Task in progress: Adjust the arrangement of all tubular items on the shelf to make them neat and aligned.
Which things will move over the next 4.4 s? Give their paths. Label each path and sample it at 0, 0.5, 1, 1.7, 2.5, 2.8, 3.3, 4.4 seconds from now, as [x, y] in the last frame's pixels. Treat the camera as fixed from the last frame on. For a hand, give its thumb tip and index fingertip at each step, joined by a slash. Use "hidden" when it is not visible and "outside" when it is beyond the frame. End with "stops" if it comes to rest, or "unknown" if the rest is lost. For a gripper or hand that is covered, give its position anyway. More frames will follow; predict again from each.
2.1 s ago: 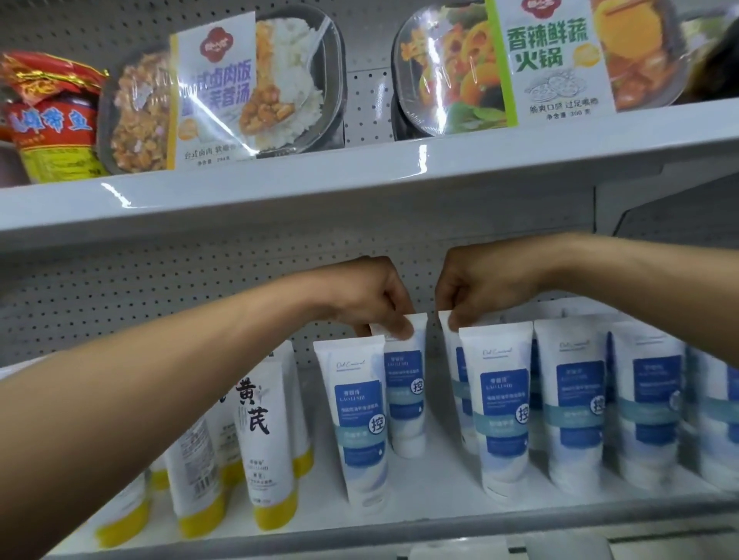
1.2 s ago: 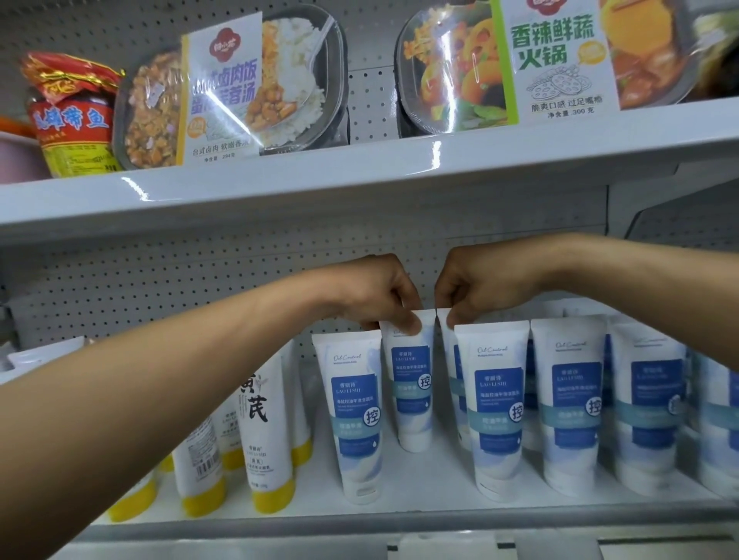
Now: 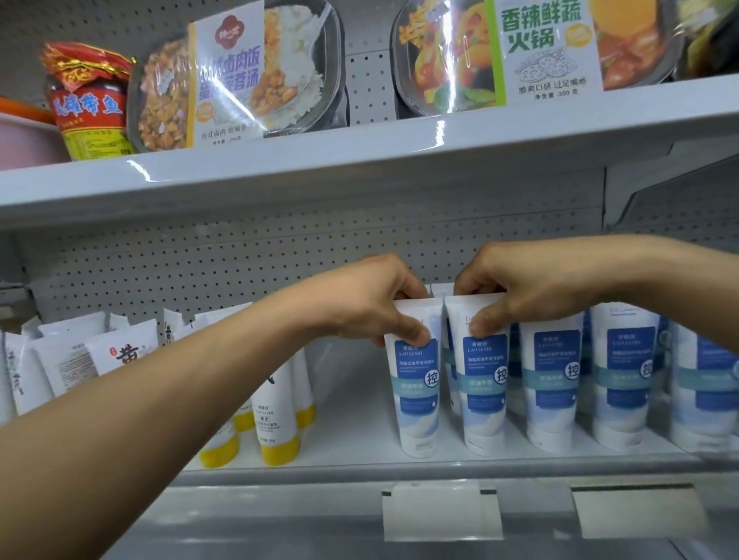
white and blue tube: [483, 374] [481, 373] [480, 389] stops
white tube with yellow cap: [275, 410] [275, 410] [275, 410] [275, 410] [275, 410] [275, 410] [275, 410] [276, 387]
white tube with yellow cap: hidden hidden [210, 394] [210, 394] [210, 394] [210, 394] [210, 394] [226, 388]
white tube with yellow cap: hidden hidden [286, 337] [286, 337] [233, 331] [215, 328] [155, 324] [155, 324]
white tube with yellow cap: hidden hidden hidden [177, 343] [210, 347] [193, 349] [127, 320] [127, 320]
left hand: [429, 338]/[429, 329] [434, 337]/[433, 324] [303, 260]/[317, 254] [202, 300]/[224, 296] [243, 324]/[251, 321] [247, 323]/[254, 320] [223, 268]/[238, 273] [225, 352]/[227, 342]
right hand: [464, 334]/[462, 330] [458, 327]/[455, 323] [393, 294]/[379, 268] [267, 293]/[268, 285] [265, 321]/[274, 323] [265, 319]/[267, 322] [236, 270]/[253, 276] [256, 354]/[262, 347]

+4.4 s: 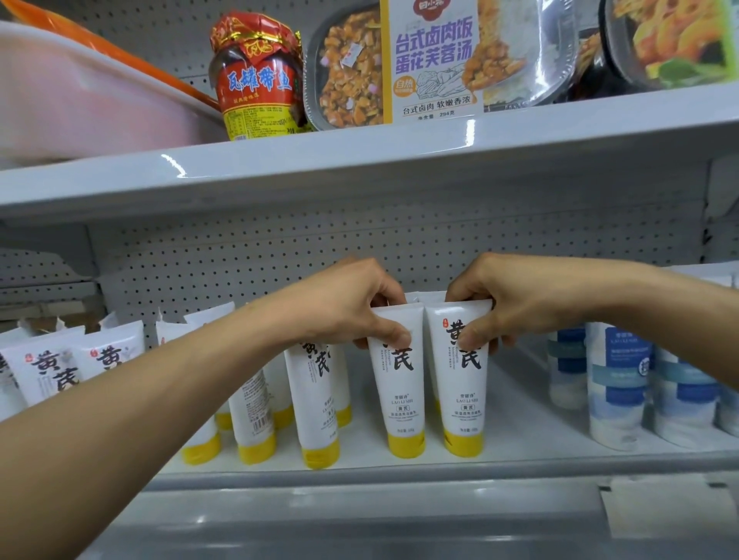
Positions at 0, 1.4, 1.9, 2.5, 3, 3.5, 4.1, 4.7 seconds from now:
white tube with yellow cap: [314, 393] [314, 393] [314, 393] [314, 393] [314, 393] [314, 393] [331, 379] [337, 378]
white tube with yellow cap: [413, 298] [413, 298] [413, 298] [357, 346] stops
white tube with yellow cap: [341, 381] [341, 381] [341, 381] [322, 354] [334, 355] [347, 303] stops
left hand: [412, 341]/[405, 331] [412, 346]/[411, 333] [321, 274]/[334, 264] [345, 324]/[348, 321] [348, 322]/[353, 316] [326, 279]/[344, 271] [337, 341]/[334, 334] [340, 340]/[341, 332]
right hand: [452, 342]/[452, 336] [456, 343]/[454, 335] [398, 273]/[396, 272] [378, 318]/[378, 319] [377, 317]/[376, 319] [364, 272]/[365, 276] [375, 357]/[389, 343] [370, 351]/[384, 340]

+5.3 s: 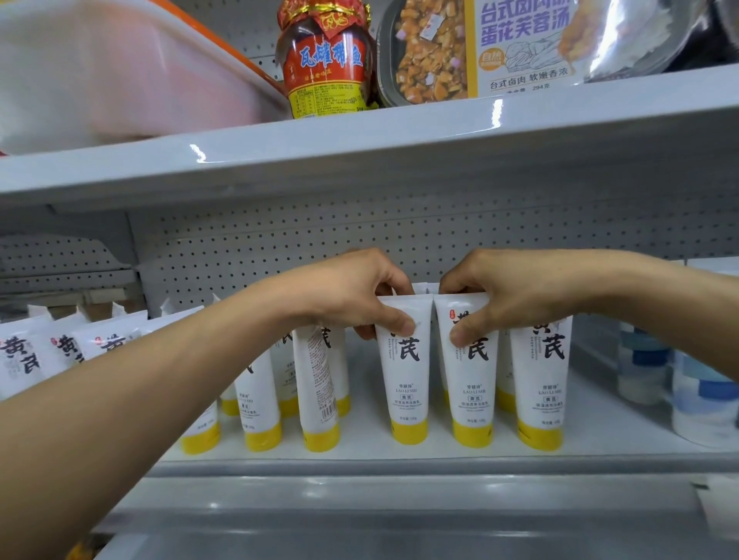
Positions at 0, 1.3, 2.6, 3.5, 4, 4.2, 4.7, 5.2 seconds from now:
white tube with yellow cap: [315, 381] [315, 381] [330, 373] [342, 368] stops
white tube with yellow cap: [420, 289] [384, 333] [362, 292] [362, 292] hidden hidden hidden hidden
white tube with yellow cap: [338, 367] [338, 343] [307, 274] [307, 274] [307, 274] [307, 274] [293, 311] [289, 310]
white tube with yellow cap: [284, 372] [284, 372] [284, 372] [284, 372] [284, 372] [284, 372] [290, 312] [300, 330]
left hand: [418, 331]/[416, 320] [348, 311]/[357, 306] [324, 341]/[339, 330] [345, 332]/[344, 325] [288, 258]/[300, 251] [262, 278]/[275, 274] [297, 306]/[304, 299] [304, 304]/[310, 301]
right hand: [446, 339]/[454, 328] [380, 301]/[377, 305] [377, 337]/[389, 330] [381, 337]/[390, 329] [349, 276]/[353, 276] [328, 271]/[326, 268] [325, 306]/[333, 308] [323, 305]/[321, 309]

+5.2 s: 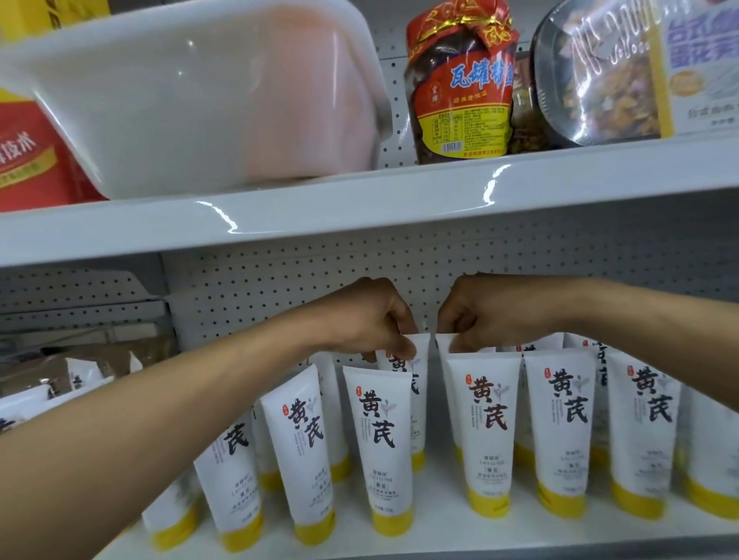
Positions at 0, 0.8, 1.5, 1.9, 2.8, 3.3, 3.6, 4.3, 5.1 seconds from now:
white tube with yellow cap: [385, 448] [385, 448] [385, 448] [386, 448] [417, 438] stops
white tube with yellow cap: [412, 381] [414, 382] [412, 344] [412, 344] [412, 344] [412, 344] [412, 344] [394, 365] [385, 374]
white tube with yellow cap: [333, 416] [333, 416] [333, 416] [333, 416] [333, 416] [333, 416] [330, 406] [354, 404] [365, 345]
left hand: [416, 352]/[417, 346] [415, 365]/[418, 355] [427, 308]/[425, 306] [394, 435]/[393, 400] [434, 413]/[422, 386] [298, 333]/[328, 321] [320, 366]/[336, 355] [347, 350]/[353, 354] [334, 299]/[330, 301]
right hand: [446, 354]/[445, 359] [441, 351]/[437, 357] [429, 312]/[434, 316] [462, 421]/[460, 387] [465, 410]/[444, 379] [391, 326]/[379, 321] [365, 341]/[367, 344] [373, 343]/[369, 349] [369, 324]/[370, 332]

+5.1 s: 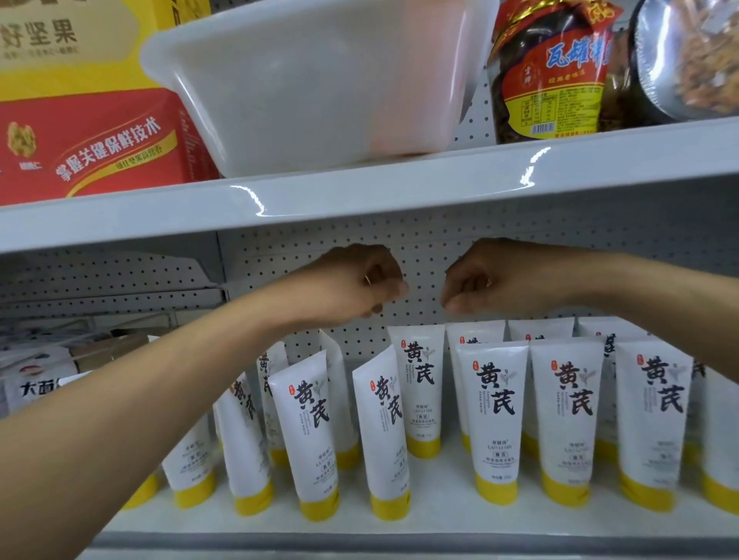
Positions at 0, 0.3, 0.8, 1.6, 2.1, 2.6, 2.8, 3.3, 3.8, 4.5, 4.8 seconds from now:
white tube with yellow cap: [383, 432] [384, 436] [419, 419] stops
white tube with yellow cap: [420, 389] [420, 389] [420, 389] [420, 389] [420, 389] [413, 340] stops
white tube with yellow cap: [339, 396] [339, 396] [339, 396] [339, 396] [340, 398] [362, 389] [363, 390] [360, 389] [355, 389] [349, 389] [347, 390]
white tube with yellow cap: [273, 398] [273, 398] [273, 398] [273, 398] [273, 398] [273, 398] [273, 398] [273, 398] [276, 393] [293, 365] [291, 363]
left hand: [411, 283]/[404, 285] [419, 370]/[370, 376] [428, 357]/[432, 361] [432, 352]/[436, 345] [320, 345]/[347, 338] [353, 344]/[360, 340] [355, 346]/[363, 342] [304, 286]/[337, 281] [298, 344]/[310, 346] [312, 345]/[325, 343] [312, 346]/[327, 345]
right hand: [444, 308]/[444, 316] [445, 358]/[459, 368] [462, 367]/[470, 377] [456, 363]/[455, 370] [393, 314]/[386, 318] [383, 338]/[397, 349] [384, 340]/[393, 349] [364, 307]/[365, 316] [332, 335]/[330, 345] [333, 337]/[346, 353] [335, 336]/[338, 353]

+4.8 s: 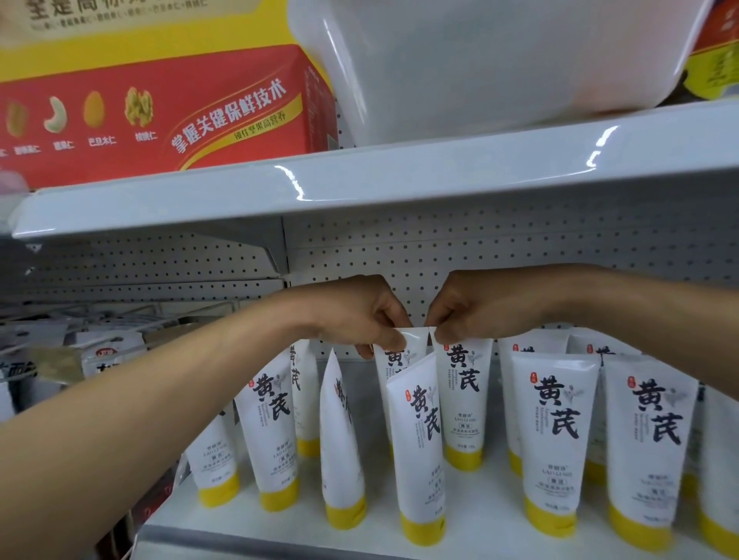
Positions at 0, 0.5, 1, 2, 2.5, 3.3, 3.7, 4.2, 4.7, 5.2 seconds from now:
white tube with yellow cap: [418, 449] [418, 449] [464, 439] [482, 448] [482, 448] [474, 442] stops
white tube with yellow cap: [339, 440] [339, 440] [339, 440] [339, 440] [339, 440] [396, 428] [402, 432] stops
white tube with yellow cap: [463, 398] [502, 358] [502, 358] [502, 358] [502, 358] hidden hidden hidden hidden hidden
white tube with yellow cap: [395, 364] [410, 396] [436, 449] [436, 449] [436, 449] [436, 449] [436, 449] [436, 449] [380, 345] [380, 347]
white tube with yellow cap: [305, 395] [305, 395] [305, 395] [305, 395] [305, 395] [305, 395] [305, 395] [305, 395] [293, 397] [323, 400]
left hand: [404, 344]/[417, 344] [477, 341]/[403, 358] [481, 383]/[477, 376] [450, 352]/[470, 340] [327, 325]/[362, 325] [407, 389]/[417, 367] [412, 391]/[421, 369] [278, 295]/[300, 292] [298, 340]/[311, 333] [343, 333]/[350, 327]
right hand: [434, 335]/[435, 354] [477, 320]/[479, 339] [520, 391]/[533, 395] [523, 353]/[505, 339] [466, 382]/[447, 349] [440, 392]/[465, 390] [439, 394]/[459, 392] [389, 303]/[382, 304] [373, 327]/[370, 334] [369, 333]/[366, 339]

